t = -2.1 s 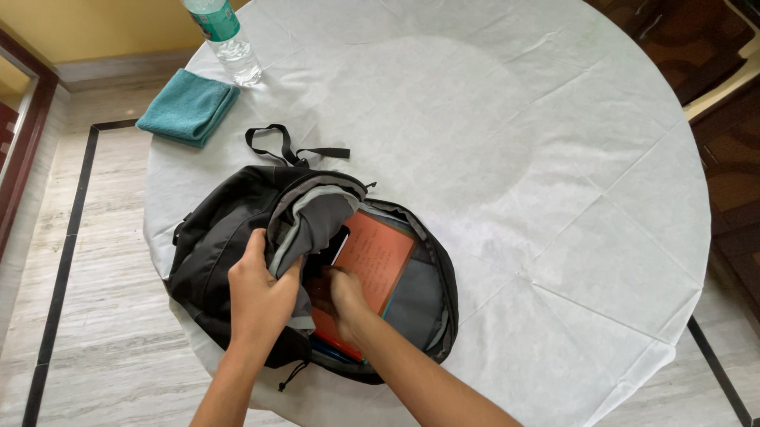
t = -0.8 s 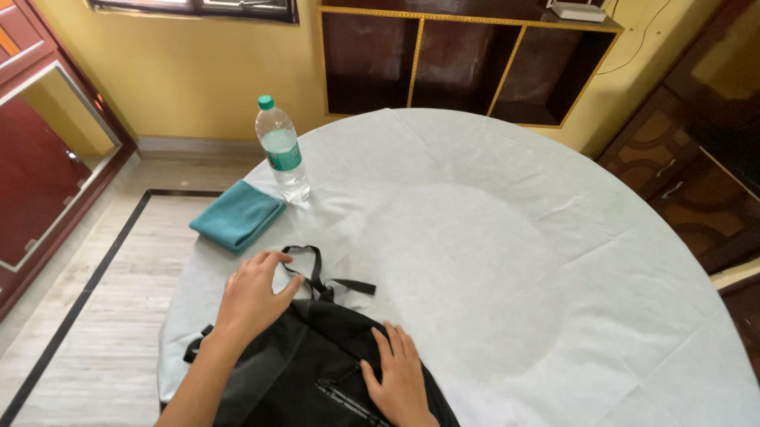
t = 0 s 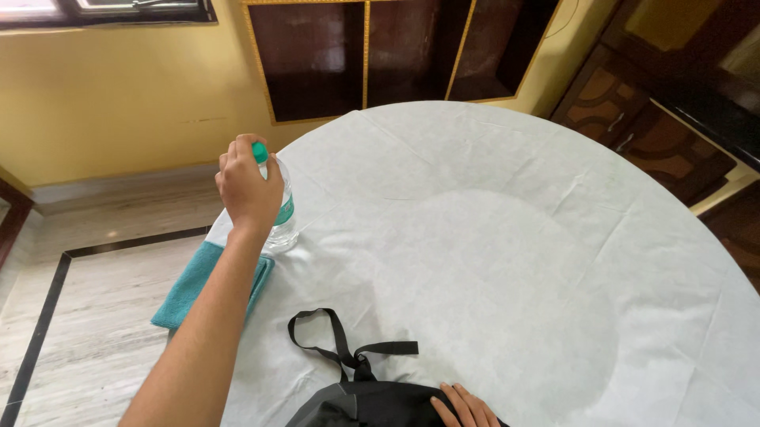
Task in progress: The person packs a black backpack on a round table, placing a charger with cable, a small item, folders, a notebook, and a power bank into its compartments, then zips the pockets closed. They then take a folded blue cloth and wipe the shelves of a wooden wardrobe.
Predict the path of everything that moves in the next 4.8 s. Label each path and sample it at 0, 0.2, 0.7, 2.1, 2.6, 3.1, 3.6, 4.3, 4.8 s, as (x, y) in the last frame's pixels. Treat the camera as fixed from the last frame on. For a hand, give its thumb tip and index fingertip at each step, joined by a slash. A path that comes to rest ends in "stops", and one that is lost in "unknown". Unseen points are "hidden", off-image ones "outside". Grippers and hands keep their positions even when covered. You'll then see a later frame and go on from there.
black backpack: (392, 407) (392, 407) (392, 407) (392, 407) (392, 407) outside outside outside outside
clear water bottle with green cap: (277, 204) (286, 211) (352, 242) (539, 350) (521, 347) (536, 355) (581, 402) outside outside
left hand: (279, 157)/(261, 140) (297, 167)/(275, 161) (382, 184)/(344, 183) (589, 341)/(557, 312) (569, 357)/(515, 309) outside outside outside outside
right hand: (435, 406)/(431, 389) (436, 409)/(432, 391) outside/(428, 386) (545, 308)/(596, 310) (515, 294)/(556, 319) (558, 390)/(587, 352) outside/(633, 412) outside outside/(456, 423)

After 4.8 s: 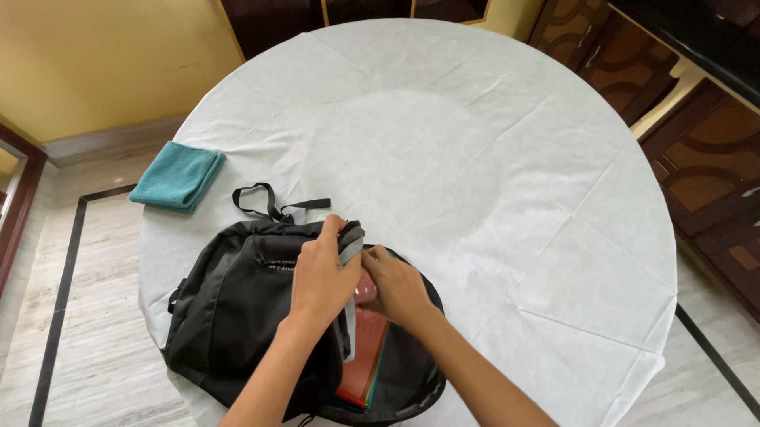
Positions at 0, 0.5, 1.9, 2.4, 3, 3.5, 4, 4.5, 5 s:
black backpack: (291, 323) (298, 322) (309, 317) (309, 317) (308, 318) (310, 317) (309, 320) (308, 331) (304, 334)
left hand: (354, 249)/(345, 234) (347, 261)/(334, 245) (342, 390)/(334, 383) outside/(298, 425) outside/(348, 424) (372, 413)/(376, 408) (357, 387)/(362, 400) (423, 372)/(417, 365) (423, 374)/(416, 371)
right hand: (362, 302)/(360, 254) (399, 305)/(395, 291) (413, 385)/(413, 367) outside/(395, 397) (389, 421)/(381, 409) (384, 409)/(391, 411) (434, 367)/(438, 365) (451, 356)/(450, 351) (453, 293)/(453, 287)

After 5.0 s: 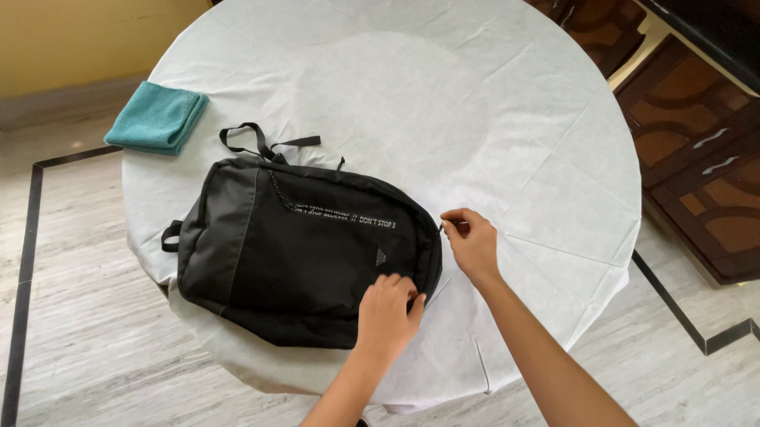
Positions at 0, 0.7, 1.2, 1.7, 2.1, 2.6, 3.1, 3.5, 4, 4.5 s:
black backpack: (309, 253) (303, 260) (302, 255) (304, 257) (310, 252) (315, 250) (322, 251) (325, 254) (325, 254) (318, 255)
left hand: (419, 294)/(413, 291) (438, 221)/(440, 222) (394, 184)/(392, 183) (324, 179)/(321, 178) (302, 208)/(282, 186) (318, 237)/(318, 231) (330, 250)/(293, 205) (334, 251)/(295, 205) (332, 251)/(290, 206) (286, 306)/(217, 319)
right hand: (444, 222)/(444, 218) (437, 260)/(444, 262) (412, 215)/(421, 214) (412, 220)/(415, 223) (397, 209)/(391, 199) (318, 216)/(319, 220) (317, 221)/(324, 223) (361, 226)/(369, 228) (422, 233)/(430, 236) (369, 208)/(377, 163)

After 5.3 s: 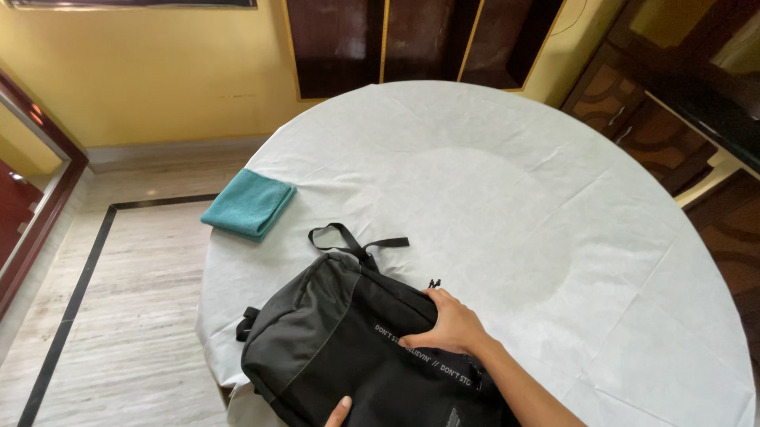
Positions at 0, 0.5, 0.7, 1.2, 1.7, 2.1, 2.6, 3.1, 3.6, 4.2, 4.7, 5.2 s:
black backpack: (370, 353) (451, 264) (478, 230) (476, 237) (485, 234) (480, 237) (500, 226) (502, 217) (491, 227) (497, 212) (489, 201) (480, 219)
left hand: (351, 381)/(317, 364) (401, 254)/(377, 243) (430, 204)/(410, 195) (429, 215)/(410, 211) (451, 290)/(414, 265) (466, 363)/(443, 327) (462, 299)/(456, 292) (416, 234)/(411, 216) (515, 303)/(498, 259) (513, 264)/(520, 241) (510, 231)/(521, 206) (510, 299)/(510, 268)
right hand: (405, 345)/(423, 294) (470, 233)/(500, 209) (499, 203)/(531, 192) (501, 221)/(532, 213) (492, 266)/(508, 226) (471, 316)/(469, 272) (516, 248)/(520, 243) (522, 236)/(524, 227) (562, 274)/(559, 265) (551, 284)/(522, 303) (507, 249)/(494, 253) (531, 265)/(519, 262)

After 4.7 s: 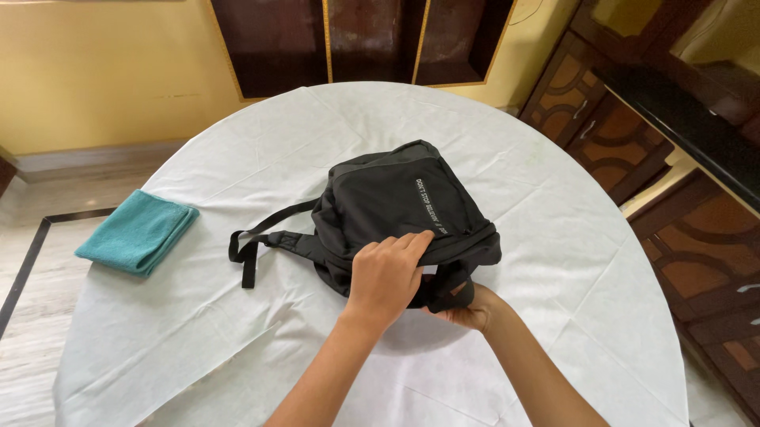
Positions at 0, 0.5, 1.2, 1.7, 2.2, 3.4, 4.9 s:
black backpack: (404, 223) (404, 239) (401, 249) stops
left hand: (416, 263)/(426, 235) (421, 337)/(423, 301) (401, 388)/(392, 335) (373, 358)/(353, 313) (392, 363)/(365, 323) (427, 362)/(396, 327) (361, 359)/(348, 311)
right hand: (434, 271)/(420, 275) (469, 283)/(459, 278) (473, 331)/(489, 303) (427, 356)/(449, 318) (435, 364)/(452, 321) (480, 355)/(493, 306) (419, 373)/(449, 333)

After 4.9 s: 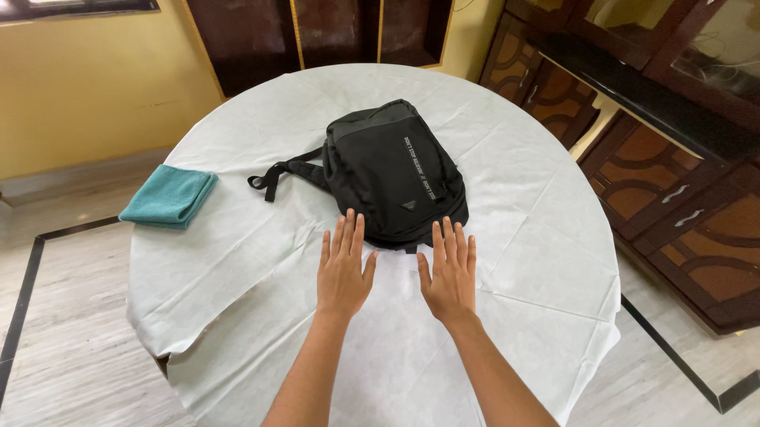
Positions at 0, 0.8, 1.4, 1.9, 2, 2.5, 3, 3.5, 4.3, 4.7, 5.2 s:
folded teal cloth: (169, 197) (169, 197) (169, 197) (169, 197) (167, 194) (204, 224) (170, 231) outside outside hidden hidden
left hand: (374, 252)/(359, 215) (343, 252)/(318, 220) (188, 245)/(150, 233) (191, 237)/(185, 212) (195, 232)/(195, 219) (209, 247)/(186, 244) (153, 242)/(166, 238) outside outside unknown
right hand: (419, 254)/(437, 222) (389, 240)/(399, 206) (269, 244)/(273, 210) (253, 254)/(264, 228) (257, 251)/(272, 230) (263, 233)/(274, 236) (225, 212)/(229, 230) (18, 239)/(30, 233) outside outside unknown

